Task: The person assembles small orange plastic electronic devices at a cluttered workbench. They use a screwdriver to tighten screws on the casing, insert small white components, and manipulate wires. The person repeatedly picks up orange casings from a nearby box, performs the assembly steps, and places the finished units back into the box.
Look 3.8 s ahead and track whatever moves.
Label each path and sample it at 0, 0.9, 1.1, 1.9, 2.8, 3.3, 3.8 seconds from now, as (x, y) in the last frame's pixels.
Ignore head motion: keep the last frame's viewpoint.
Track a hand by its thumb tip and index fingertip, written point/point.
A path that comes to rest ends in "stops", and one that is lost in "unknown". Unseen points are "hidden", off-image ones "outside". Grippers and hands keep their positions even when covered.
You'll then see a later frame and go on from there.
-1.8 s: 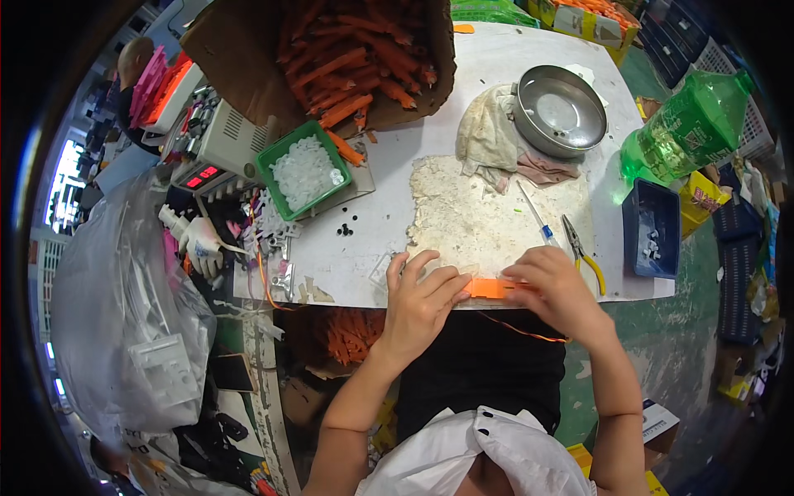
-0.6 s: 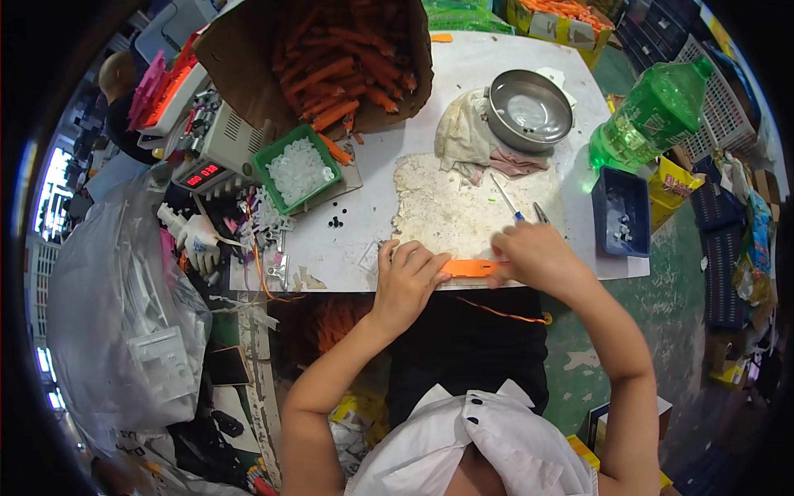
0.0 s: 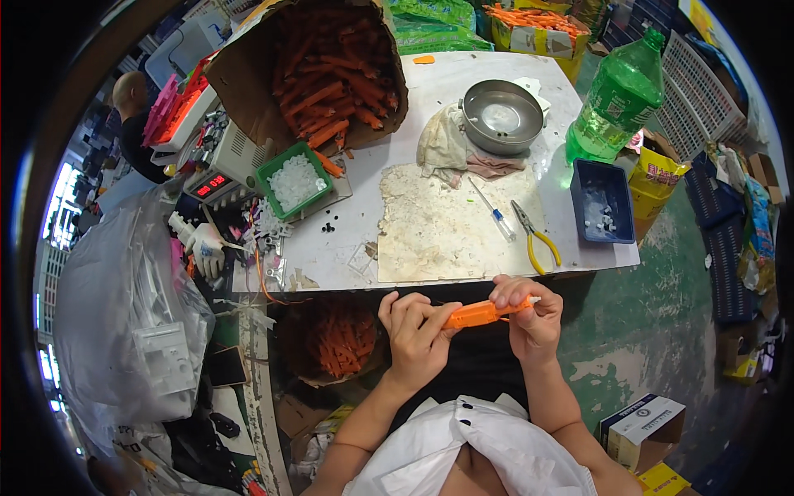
orange device body with motor: (481, 315) (473, 310) (445, 297) (430, 275) (476, 202) (511, 163) (464, 214)
orange casing cover: (481, 311) (473, 308) (445, 294) (430, 272) (476, 202) (511, 163) (464, 214)
orange twisted wire with plug: (501, 317) (501, 317) (501, 317) (478, 335) (495, 295) stops
left hand: (458, 322)/(456, 305) (464, 334)/(482, 322) (438, 322)/(465, 309) (441, 296)/(449, 279) (428, 270)/(421, 243) (321, 431)/(302, 388) (387, 489)/(369, 477)
right hand: (524, 320)/(506, 300) (501, 270)/(484, 271) (558, 283)/(545, 293) (472, 326)/(491, 304) (480, 243)/(495, 238) (511, 197)/(525, 199) (473, 254)/(489, 248)

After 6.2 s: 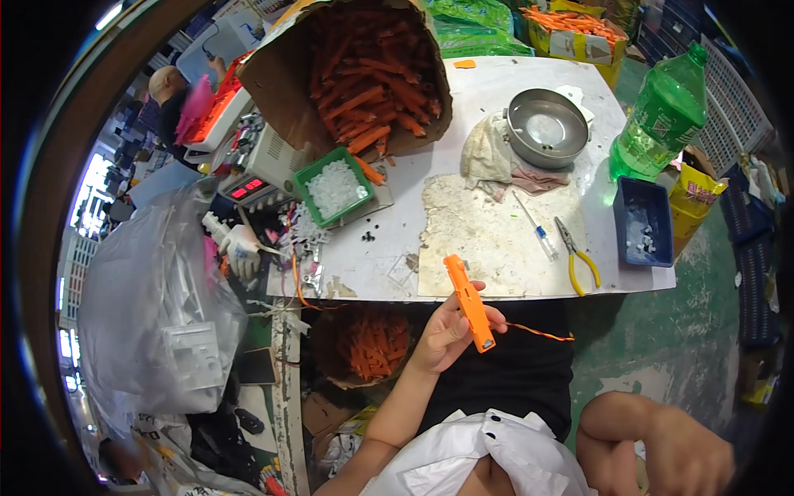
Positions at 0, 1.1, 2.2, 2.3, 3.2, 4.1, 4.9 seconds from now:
orange device body with motor: (469, 304) (480, 320) (483, 309) (484, 308) (493, 315) (468, 289) (479, 296)
orange casing cover: (469, 303) (479, 319) (480, 308) (482, 307) (491, 313) (468, 287) (478, 294)
screwdriver with clear and blue handle: (538, 229) (546, 296) (533, 323) (538, 323) (551, 287) (523, 302) (541, 299)
left hand: (466, 320)/(484, 282) (483, 334)/(493, 305) (486, 327)/(487, 292) (486, 323)/(488, 288) (492, 322)/(503, 299) (478, 303)/(472, 271) (488, 313)/(487, 281)
right hand: (697, 479)/(677, 485) (553, 300)/(537, 308) (539, 338)/(531, 321) (542, 334)/(534, 322) (544, 309)/(545, 295) (523, 316)/(519, 298) (548, 310)/(543, 293)

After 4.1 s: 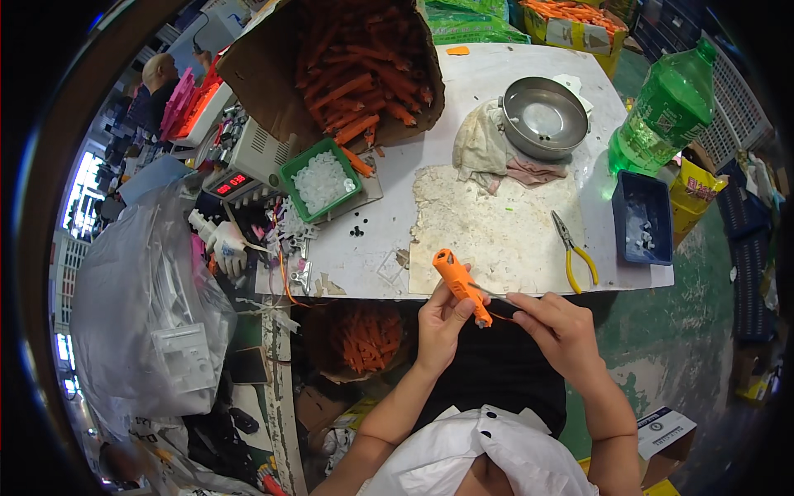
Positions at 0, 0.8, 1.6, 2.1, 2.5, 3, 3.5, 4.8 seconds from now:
orange device body with motor: (462, 286) (473, 295) (475, 297) (479, 300) (466, 291) (471, 291) (469, 290) (415, 251)
orange casing cover: (462, 285) (472, 292) (474, 295) (477, 298) (465, 290) (470, 290) (469, 288) (417, 245)
screwdriver with clear and blue handle: (519, 303) (538, 301) (532, 321) (526, 325) (522, 332) (529, 329) (531, 334) (552, 237)
left hand: (472, 302)/(465, 267) (482, 313)/(481, 279) (480, 315)/(479, 277) (482, 319)/(481, 287) (469, 299)/(475, 273) (478, 301)/(480, 275) (474, 299)/(478, 273) (405, 251)/(414, 229)
right hand: (519, 317)/(515, 298) (545, 312)/(540, 295) (535, 322)/(531, 316) (534, 333)/(530, 324) (524, 336)/(518, 326) (528, 332)/(522, 325) (531, 340)/(526, 327) (483, 283)/(480, 274)

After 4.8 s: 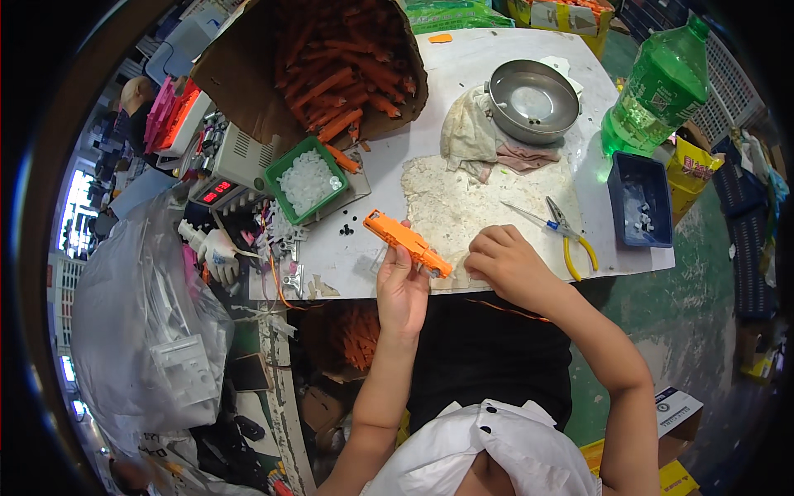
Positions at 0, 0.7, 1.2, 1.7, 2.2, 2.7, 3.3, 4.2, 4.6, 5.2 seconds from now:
orange device body with motor: (407, 247) (446, 241) (467, 271) (475, 276) (479, 276) (479, 280) (467, 278) stops
orange casing cover: (408, 241) (447, 236) (468, 254) (483, 203) stops
left hand: (396, 248)/(405, 223) (445, 251)/(446, 224) (436, 292)/(420, 251) (446, 290)/(439, 256) (456, 295)/(451, 273) (472, 293)/(470, 283) (471, 293)/(466, 277) (465, 292)/(468, 277) (467, 290)/(467, 275) (483, 325)/(479, 285)
right hand: (479, 275)/(475, 266) (466, 264)/(462, 236) (488, 267)/(482, 244) (497, 242)/(499, 234) (497, 242)/(491, 234) (473, 262)/(478, 262) (479, 278)/(481, 269) (485, 290)/(479, 270) (485, 290)/(478, 269) (492, 292)/(485, 267)

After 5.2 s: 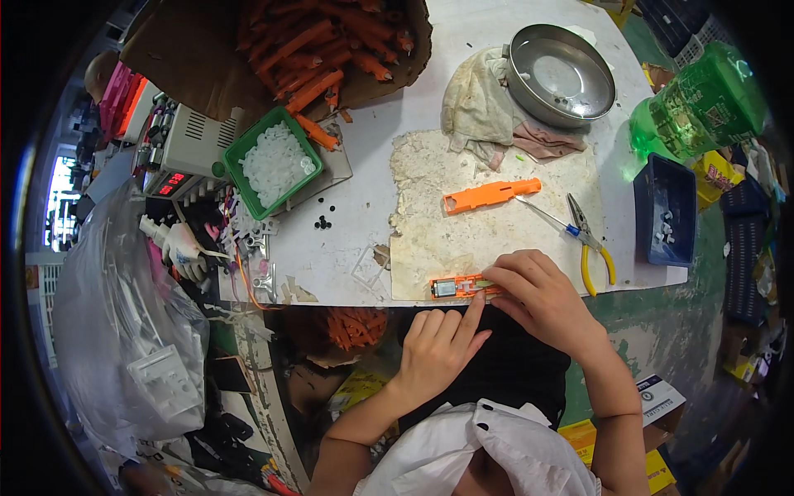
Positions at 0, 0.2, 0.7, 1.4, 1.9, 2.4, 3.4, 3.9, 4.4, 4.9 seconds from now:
grey and green inner shaft: (484, 284) (483, 284) (482, 283) hidden hidden hidden (507, 284) (506, 284) (507, 282) hidden
left hand: (481, 333)/(481, 293) (482, 331)/(483, 292) (478, 328)/(483, 292) (437, 297)/(437, 276) (442, 289)/(442, 274) (443, 290)/(441, 273) (438, 299)/(439, 274) stops
right hand: (496, 303)/(491, 275) (494, 301)/(491, 277) (494, 300)/(490, 276) (481, 307)/(478, 275) (466, 290)/(465, 266) (470, 293)/(470, 270) (708, 433)/(706, 369) (683, 484)/(719, 428) (693, 480)/(721, 412) (471, 303)/(474, 270)

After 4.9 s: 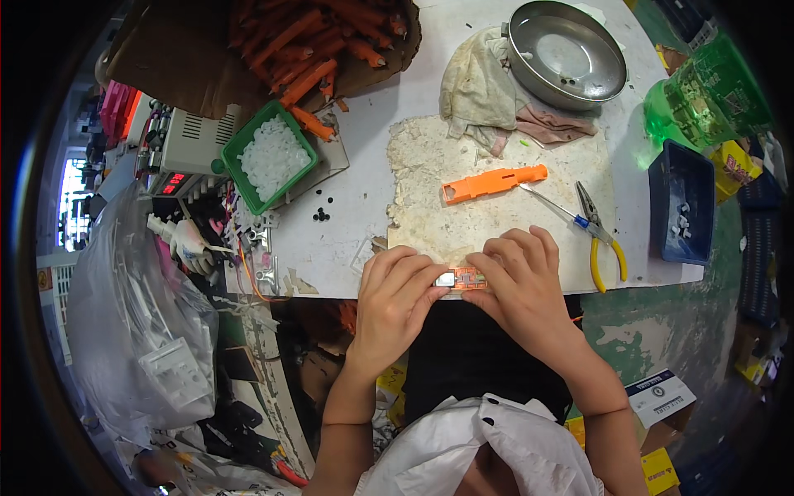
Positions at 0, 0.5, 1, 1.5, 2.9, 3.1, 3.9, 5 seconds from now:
orange device body with motor: (473, 278) (471, 278) (472, 275) (473, 275) (486, 291) (486, 296) (492, 279) (485, 273)
grey and green inner shaft: hidden hidden hidden hidden (497, 288) (497, 292) (523, 277) (550, 212)
left hand: (440, 291)/(440, 269) (444, 285)/(443, 265) (446, 284)/(445, 265) (451, 286)/(452, 261) (449, 302)/(451, 278) (450, 310)/(452, 281) (444, 291)/(441, 263) (479, 302)/(484, 279)
right hand: (474, 296)/(476, 262) (471, 292)/(478, 269) (473, 290)/(479, 267) (475, 289)/(479, 265) (510, 309)/(510, 276) (510, 312)/(509, 281) (554, 289)/(561, 276) (509, 280)/(502, 258)

